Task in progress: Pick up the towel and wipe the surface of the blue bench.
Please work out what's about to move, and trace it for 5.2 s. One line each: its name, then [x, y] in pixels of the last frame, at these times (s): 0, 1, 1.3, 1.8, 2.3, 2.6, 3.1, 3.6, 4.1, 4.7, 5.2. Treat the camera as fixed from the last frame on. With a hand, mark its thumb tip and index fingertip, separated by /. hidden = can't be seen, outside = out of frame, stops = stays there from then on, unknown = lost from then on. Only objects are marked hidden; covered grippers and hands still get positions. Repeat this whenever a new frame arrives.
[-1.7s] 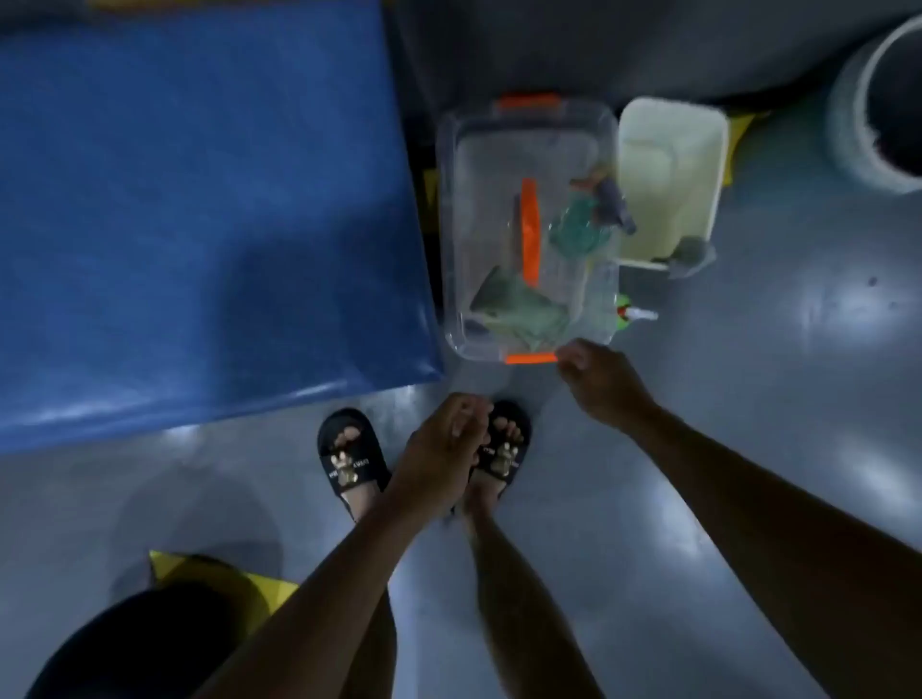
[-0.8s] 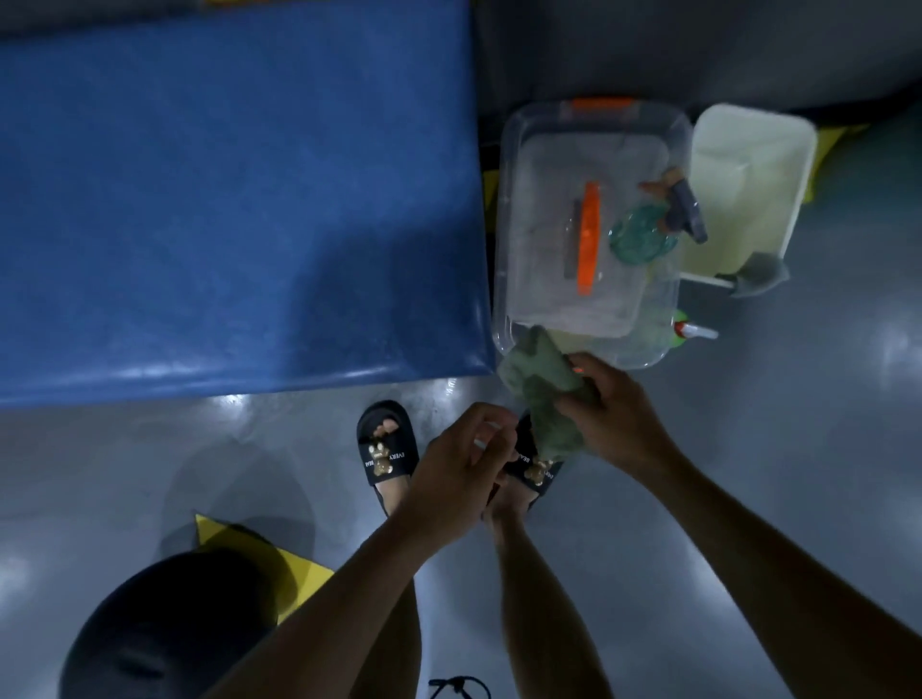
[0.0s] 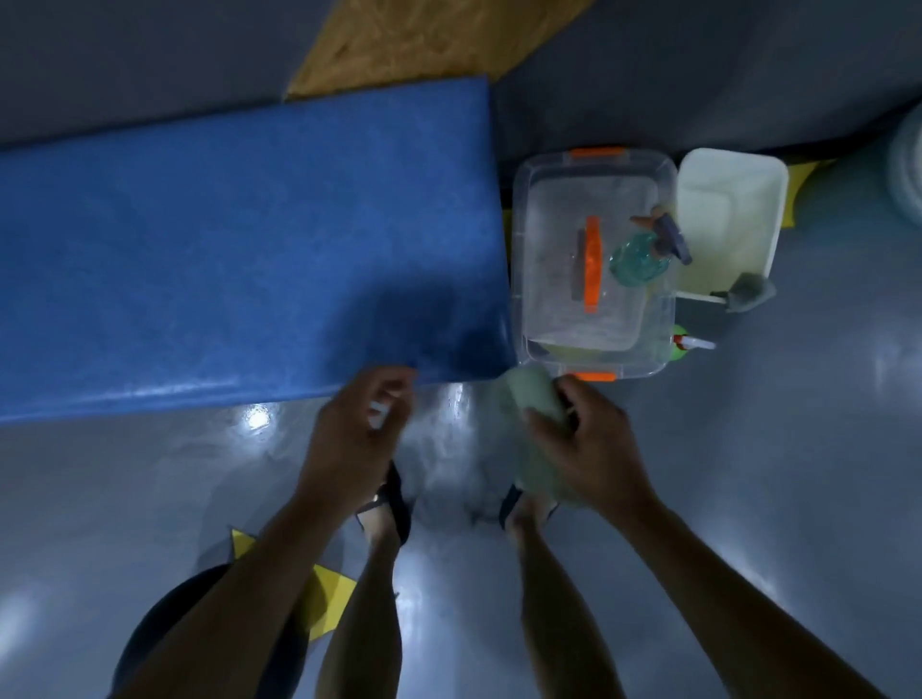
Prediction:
green towel: [533, 425] [493, 324] [495, 309] [415, 329] [366, 340] [500, 305] [442, 296] [374, 297] [313, 255] [338, 237] [313, 192]
left hand: [408, 394]/[413, 377] [250, 315]/[238, 269] [254, 316]/[240, 268] [256, 316]/[243, 266] [255, 315]/[242, 267] [255, 316]/[241, 268] [253, 315]/[242, 266] [251, 313]/[240, 266] [254, 313]/[243, 265] stops
right hand: [529, 413]/[548, 414] [500, 315]/[514, 315] [497, 309]/[533, 273] [426, 332]/[429, 288] [367, 355]/[361, 310] [511, 316]/[547, 297] [452, 321]/[464, 275] [384, 321]/[379, 268] [297, 282]/[302, 227] [346, 265]/[340, 212] [305, 227]/[307, 166]

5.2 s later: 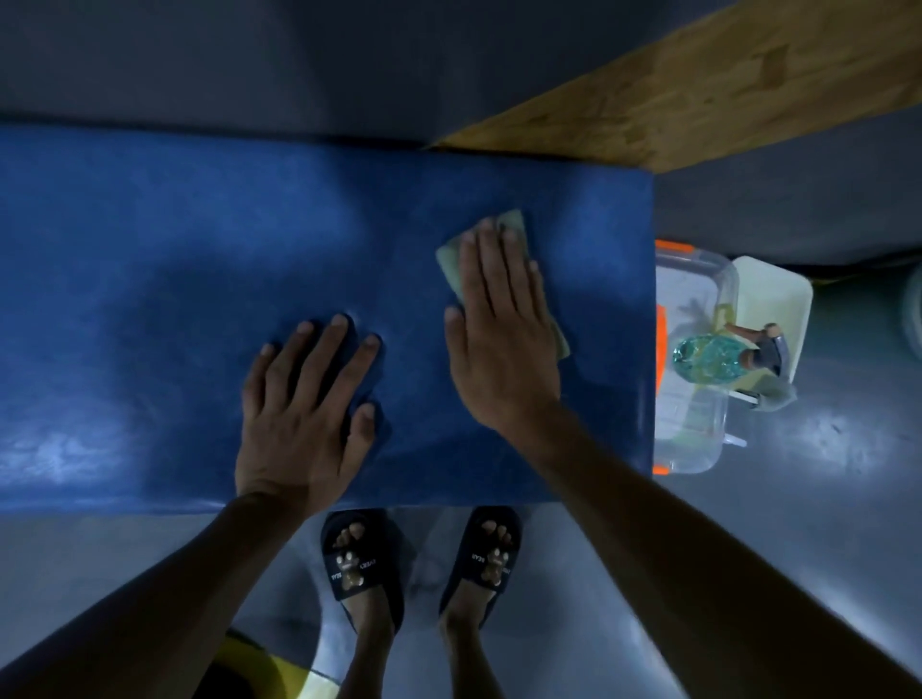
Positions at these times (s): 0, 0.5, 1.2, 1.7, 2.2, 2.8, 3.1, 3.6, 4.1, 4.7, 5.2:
green towel: [493, 274] [481, 238] [566, 199] [610, 202] [602, 202] [558, 200] [440, 186] [310, 194] [329, 193] [297, 196] [370, 241]
left hand: [365, 400]/[359, 336] [364, 399]/[358, 335] [366, 400]/[359, 336] [364, 397]/[359, 334] [364, 396]/[358, 335] [366, 400]/[360, 339] [360, 401]/[358, 339] [166, 320]/[152, 257] [173, 319]/[160, 256] [175, 321]/[164, 257] [179, 323]/[168, 258]
right hand: [456, 307]/[474, 237] [448, 259]/[476, 192] [533, 197]/[571, 157] [578, 202]/[614, 161] [608, 233]/[620, 170] [523, 202]/[566, 158] [439, 212]/[438, 155] [268, 199]/[285, 144] [296, 196]/[329, 143] [263, 221]/[300, 164] [335, 258]/[389, 219]

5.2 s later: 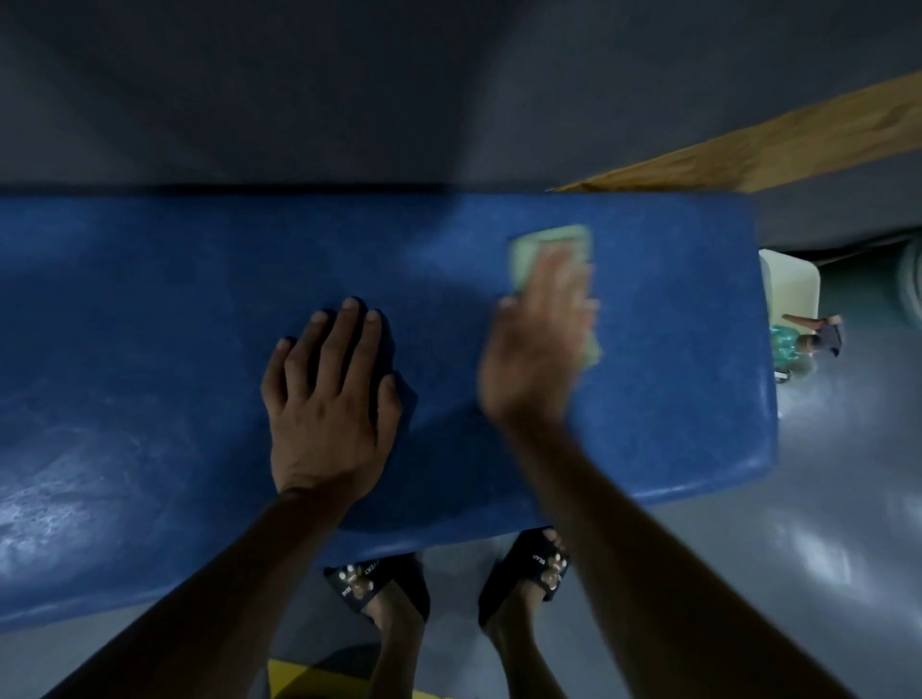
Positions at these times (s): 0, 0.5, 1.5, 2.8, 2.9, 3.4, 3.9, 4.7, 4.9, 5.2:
green towel: [553, 281] [635, 301] [680, 366] [693, 424] [696, 420] [796, 417] [715, 370] [479, 448] [545, 424] [492, 451]
left hand: [383, 375]/[359, 314] [380, 374]/[357, 315] [381, 374]/[357, 316] [449, 425]/[439, 371] [455, 429]/[445, 375] [455, 430]/[445, 375] [457, 429]/[446, 374] [295, 478]/[289, 414] [248, 477]/[237, 411] [230, 467]/[220, 403]
right hand: [525, 299]/[566, 259] [599, 308]/[641, 280] [656, 396]/[688, 349] [665, 463]/[695, 416] [680, 466]/[694, 415] [783, 438]/[795, 411] [715, 389]/[729, 338] [450, 479]/[474, 419] [543, 459]/[552, 401] [452, 468]/[503, 423]

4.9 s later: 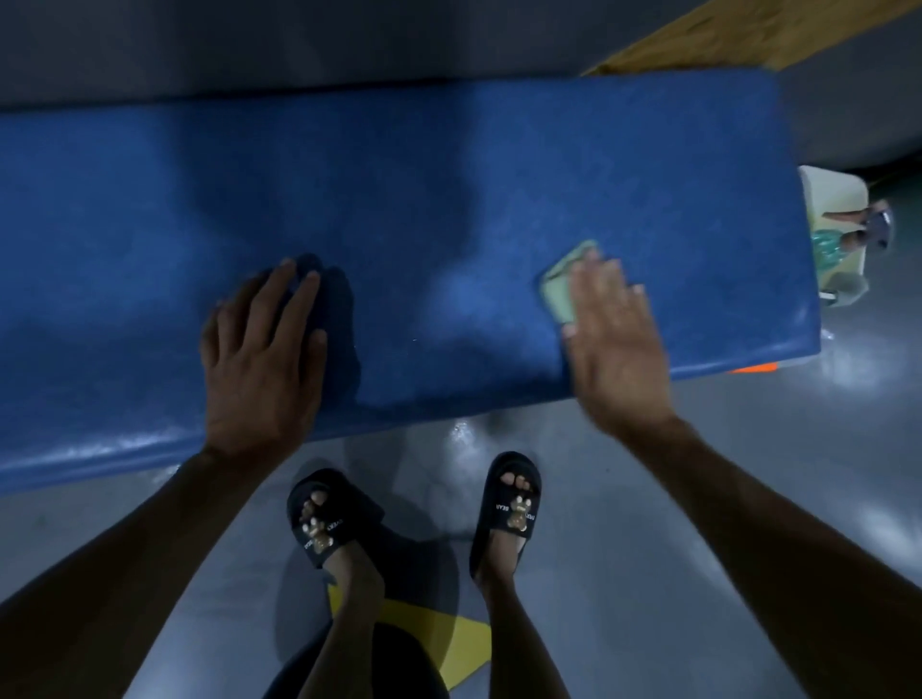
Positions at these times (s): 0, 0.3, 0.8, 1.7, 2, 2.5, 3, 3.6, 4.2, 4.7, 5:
green towel: [579, 291] [530, 313] [604, 299] [425, 276] [532, 258] [540, 187] [586, 111] [561, 93] [555, 100] [463, 92] [470, 110]
left hand: [314, 332]/[300, 277] [298, 327]/[285, 274] [294, 327]/[281, 274] [294, 327]/[286, 278] [293, 328]/[285, 274] [257, 257]/[246, 205] [266, 237]/[253, 183] [270, 242]/[257, 188] stops
right hand: [579, 323]/[585, 269] [493, 330]/[539, 289] [568, 313]/[613, 279] [434, 315]/[426, 258] [495, 257]/[535, 222] [508, 200]/[545, 155] [568, 130]/[601, 86] [563, 111]/[572, 74] [581, 79]/[586, 75] [445, 125]/[477, 42] [437, 94]/[468, 65]

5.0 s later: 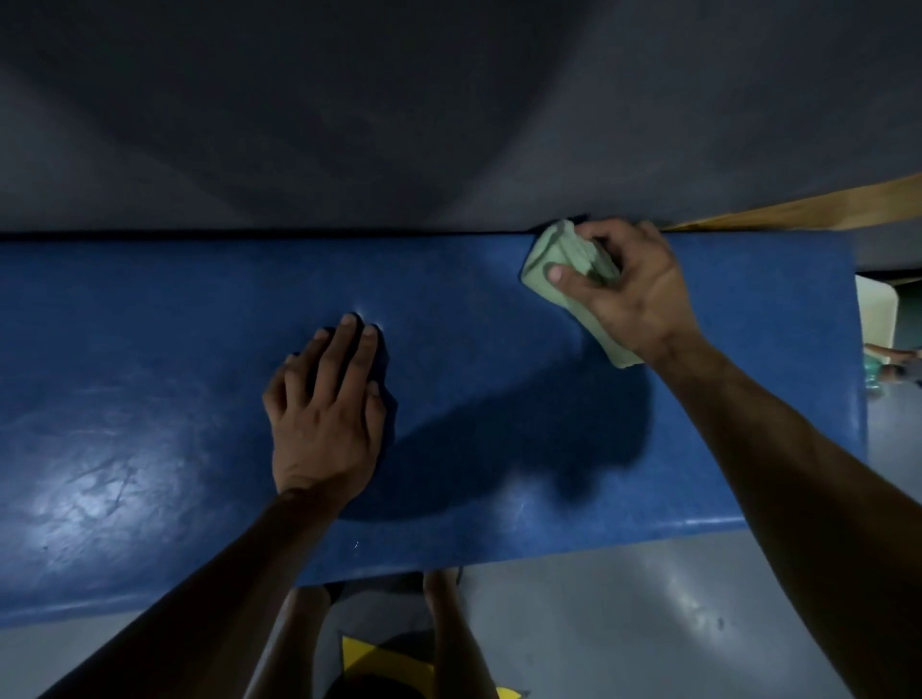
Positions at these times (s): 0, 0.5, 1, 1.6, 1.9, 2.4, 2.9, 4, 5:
green towel: [573, 282] [556, 286] [571, 312] [562, 302] [597, 256] [387, 269] [251, 271] [310, 298] [459, 369]
left hand: [367, 386]/[358, 330] [366, 387]/[355, 332] [367, 386]/[359, 332] [367, 387]/[357, 332] [364, 384]/[356, 332] [219, 364]/[209, 306] [168, 364]/[151, 302] stops
right hand: [547, 270]/[574, 234] [561, 276]/[572, 255] [555, 317]/[577, 275] [561, 297]/[582, 253] [596, 286]/[628, 235] [417, 304]/[410, 246] [262, 310]/[263, 249] [301, 339]/[330, 284] [435, 405]/[478, 364]

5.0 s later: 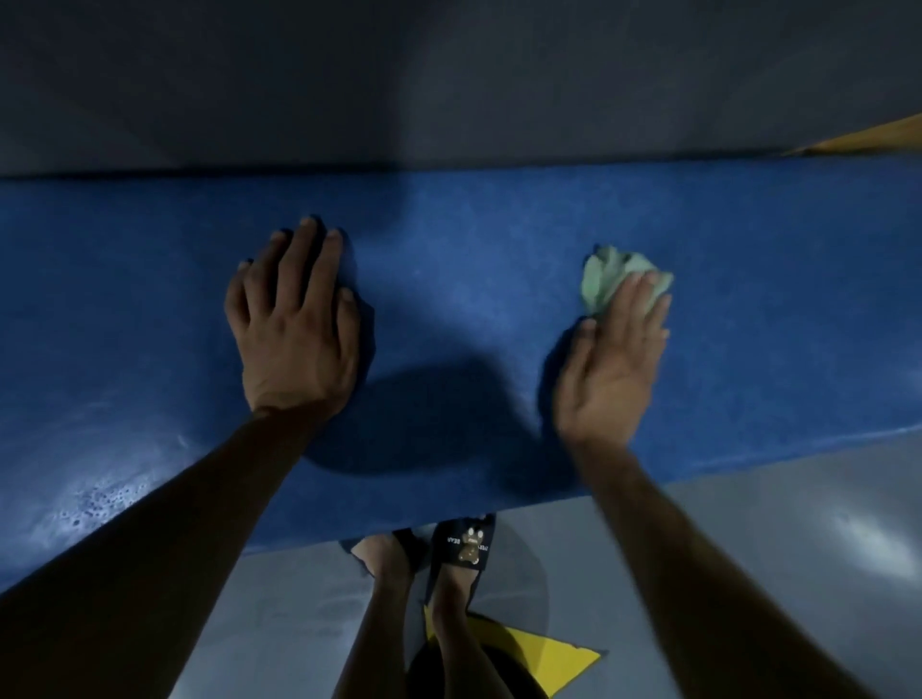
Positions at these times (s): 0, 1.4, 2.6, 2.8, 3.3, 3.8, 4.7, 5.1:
green towel: [619, 288] [440, 449] [198, 494] [310, 459] [189, 468] [274, 368] [418, 267] [177, 293]
left hand: [342, 290]/[323, 232] [280, 455]/[272, 395] [102, 479]/[98, 409] [78, 471]/[78, 403] [52, 438]/[56, 373] [72, 411]/[73, 351] [88, 413]/[84, 345] [92, 409]/[85, 343]
right hand: [596, 326]/[636, 283] [469, 493]/[451, 434] [198, 547]/[206, 480] [362, 501]/[333, 442] [229, 518]/[199, 451] [268, 420]/[293, 361] [425, 327]/[443, 267] [232, 342]/[195, 277]

